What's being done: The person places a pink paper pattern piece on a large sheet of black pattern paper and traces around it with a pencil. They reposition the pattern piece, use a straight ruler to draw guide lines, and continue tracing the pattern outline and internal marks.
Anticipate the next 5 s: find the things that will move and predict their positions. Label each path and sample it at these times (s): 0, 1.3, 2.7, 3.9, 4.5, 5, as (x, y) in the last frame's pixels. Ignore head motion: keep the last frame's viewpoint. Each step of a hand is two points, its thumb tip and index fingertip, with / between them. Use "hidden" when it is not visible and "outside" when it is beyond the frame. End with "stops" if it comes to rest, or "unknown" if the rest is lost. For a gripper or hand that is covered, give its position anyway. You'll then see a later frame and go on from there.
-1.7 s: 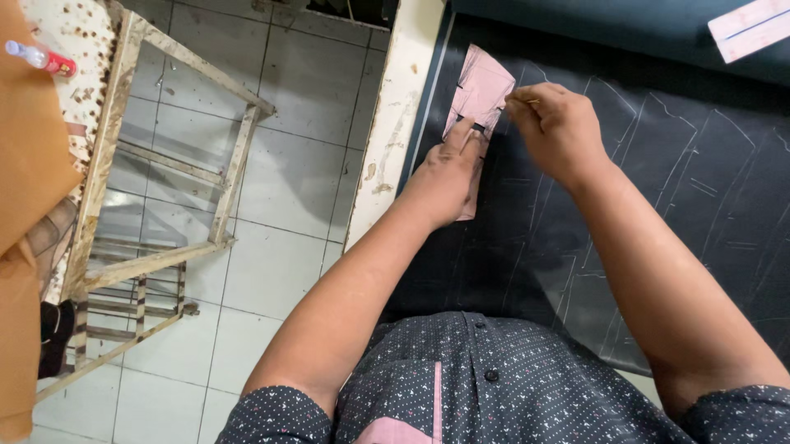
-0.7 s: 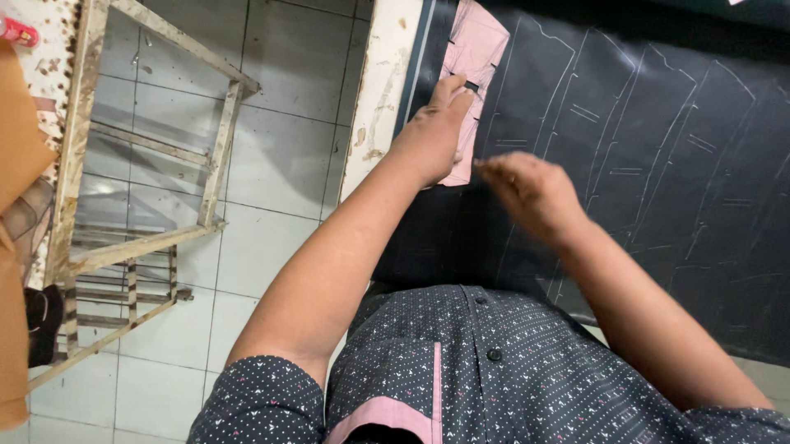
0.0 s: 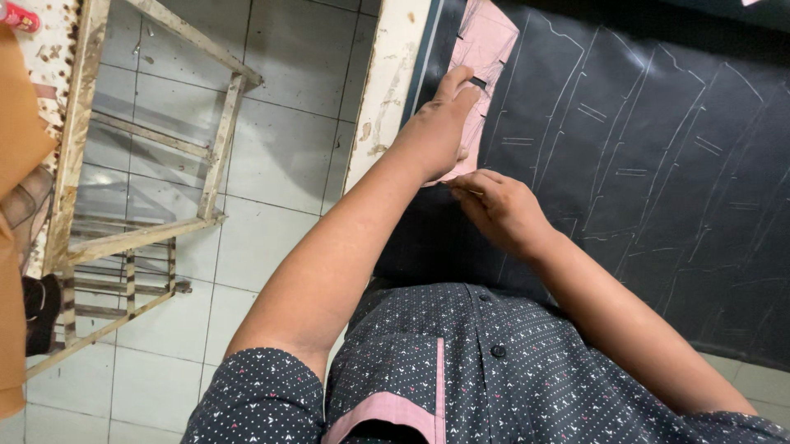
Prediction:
small yellow pencil: (449, 184) (496, 79) hidden (642, 273) hidden hidden
left hand: (462, 154)/(477, 94) (452, 148)/(466, 113) (502, 166)/(502, 121) (516, 165)/(519, 122) (519, 199)/(524, 155) (530, 288)/(530, 257)
right hand: (458, 196)/(453, 186) (487, 78)/(490, 75) outside (637, 284)/(641, 256) (715, 288)/(728, 272) (717, 286)/(729, 271)

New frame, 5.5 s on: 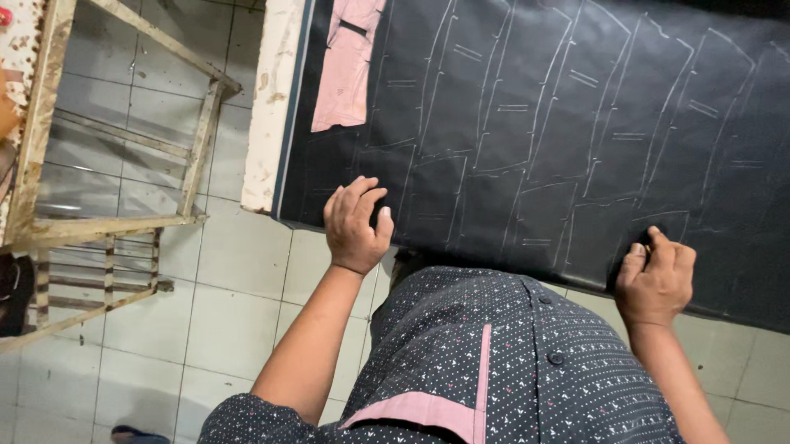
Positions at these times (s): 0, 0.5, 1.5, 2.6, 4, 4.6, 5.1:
pink notched paper pattern piece: (349, 46) (349, 46) (349, 46) (311, 55) (310, 93) (294, 221) (302, 216)
left hand: (387, 212)/(383, 192) (390, 209)/(383, 189) (382, 195)/(378, 179) (291, 89)/(293, 79) (306, 151)/(310, 141) (329, 189)/(344, 184) (331, 184)/(347, 177)

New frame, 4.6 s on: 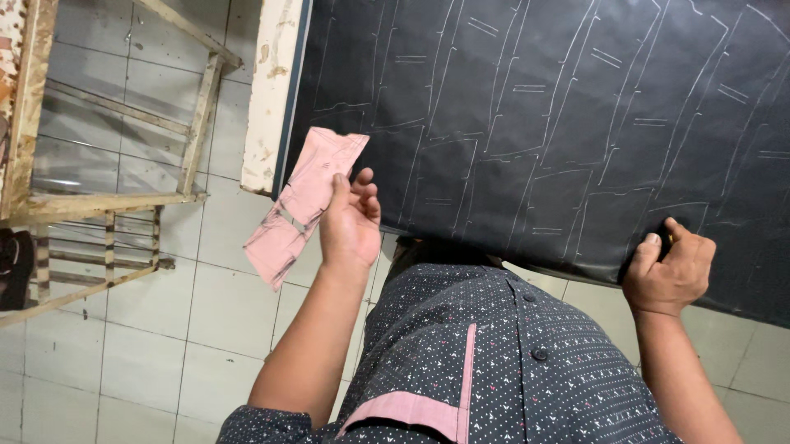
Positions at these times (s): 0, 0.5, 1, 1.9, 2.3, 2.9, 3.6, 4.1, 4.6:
pink notched paper pattern piece: (299, 207) (310, 201) (339, 136) (355, 25) (353, 27) (336, 165) (336, 190) (329, 181) (374, 176)
left hand: (336, 175)/(352, 170) (339, 170)/(355, 164) (367, 178)/(373, 171) (375, 78)/(332, 7) (372, 76)/(328, 11) (317, 201)/(325, 185) (320, 216)/(330, 215) (314, 210)/(320, 213) (355, 208)/(358, 204)

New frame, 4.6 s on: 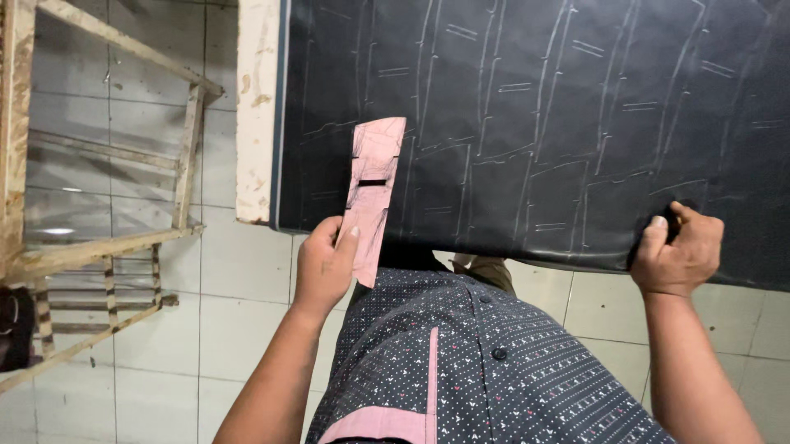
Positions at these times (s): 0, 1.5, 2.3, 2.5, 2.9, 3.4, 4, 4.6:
pink notched paper pattern piece: (372, 196) (596, 214) (624, 193) (610, 189) (599, 180) (588, 178) (589, 177) (596, 179)
left hand: (355, 230)/(357, 225) (653, 268)/(640, 262) (694, 243)/(673, 236) (679, 236)/(659, 232) (671, 225)/(647, 226) (665, 223)/(633, 222) (659, 226)/(626, 227) (668, 228)/(636, 231)
right hand: (661, 230)/(671, 218) (786, 326)/(769, 309) outside outside outside outside outside outside

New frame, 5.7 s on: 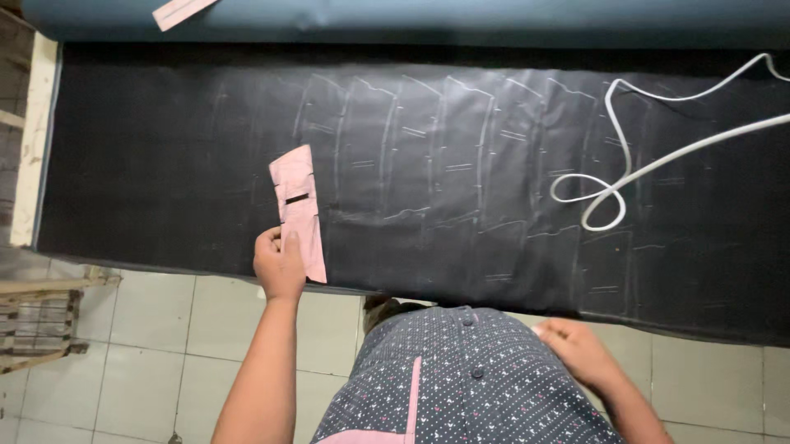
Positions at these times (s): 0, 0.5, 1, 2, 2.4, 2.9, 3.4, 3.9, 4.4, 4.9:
pink notched paper pattern piece: (299, 212) (295, 218) (295, 218) (295, 218) (295, 218) (295, 218) (295, 218) (259, 228) (206, 216) (206, 216)
small yellow pencil: hidden hidden hidden (574, 407) (581, 439) outside hidden hidden hidden (409, 129)
straight pink slotted ruler: (188, 6) (188, 6) (188, 6) (188, 6) (188, 6) (188, 6) (188, 6) (188, 6) (188, 6) (278, 130)
large black sheet with traced outlines: (420, 179) (416, 176) (405, 170) (388, 222) (385, 250) (380, 257) (344, 257) (335, 210) stops
blue-grey roll of material: (426, 22) (426, 22) (426, 22) (426, 22) (426, 22) (426, 22) (426, 22) (426, 22) (426, 22) (407, 135)
left hand: (291, 234)/(281, 233) (216, 257)/(236, 265) (151, 278)/(207, 269) (150, 339)/(159, 329) (142, 383)/(152, 378) (140, 397)/(147, 396) (151, 395)/(158, 390) (178, 361)/(189, 358) (172, 221)/(167, 210) (178, 135)/(187, 134)
right hand: (543, 325)/(538, 332) (536, 295)/(520, 311) (534, 300)/(504, 295) (551, 374)/(558, 389) (553, 406)/(562, 418) (547, 418)/(551, 430) (327, 344)/(328, 350) (245, 283)/(251, 286) (293, 166)/(302, 155) (396, 118)/(389, 137)

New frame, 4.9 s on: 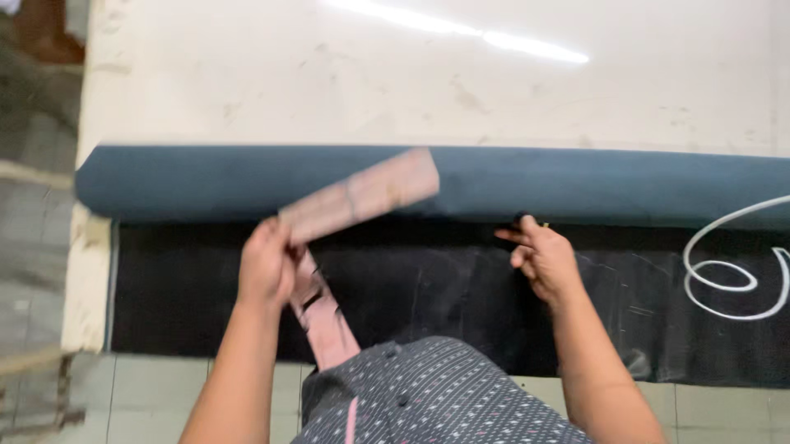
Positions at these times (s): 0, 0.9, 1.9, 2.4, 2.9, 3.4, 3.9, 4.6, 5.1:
pink notched paper pattern piece: (321, 314) (321, 314) (290, 311) (246, 305) (195, 288) (215, 283) (185, 224) (130, 155) (132, 159)
small yellow pencil: (544, 226) (509, 22) hidden hidden hidden (207, 311) (185, 248) (152, 159) (155, 162)
straight pink slotted ruler: (358, 197) (396, 282) (378, 226) (381, 148) stops
large black sheet with traced outlines: (463, 296) (450, 218) (362, 210) stops
blue-grey roll of material: (463, 185) (454, 23) (359, 10) hidden hidden hidden hidden hidden hidden
left hand: (285, 227)/(292, 224) (321, 264)/(329, 271) (261, 268)/(265, 250) (94, 304)/(71, 277) (67, 295)/(47, 270) (58, 302)/(58, 277) (46, 282)/(48, 271) (80, 226)/(73, 199) (93, 210)/(97, 178)
right hand: (530, 215)/(515, 229) (480, 22)/(480, 47) (368, 221)/(372, 201) (230, 324)/(275, 274) (164, 272)/(177, 229) (183, 325)/(225, 278) (175, 246)/(186, 252) (136, 173)/(154, 166) (135, 178)/(156, 165)

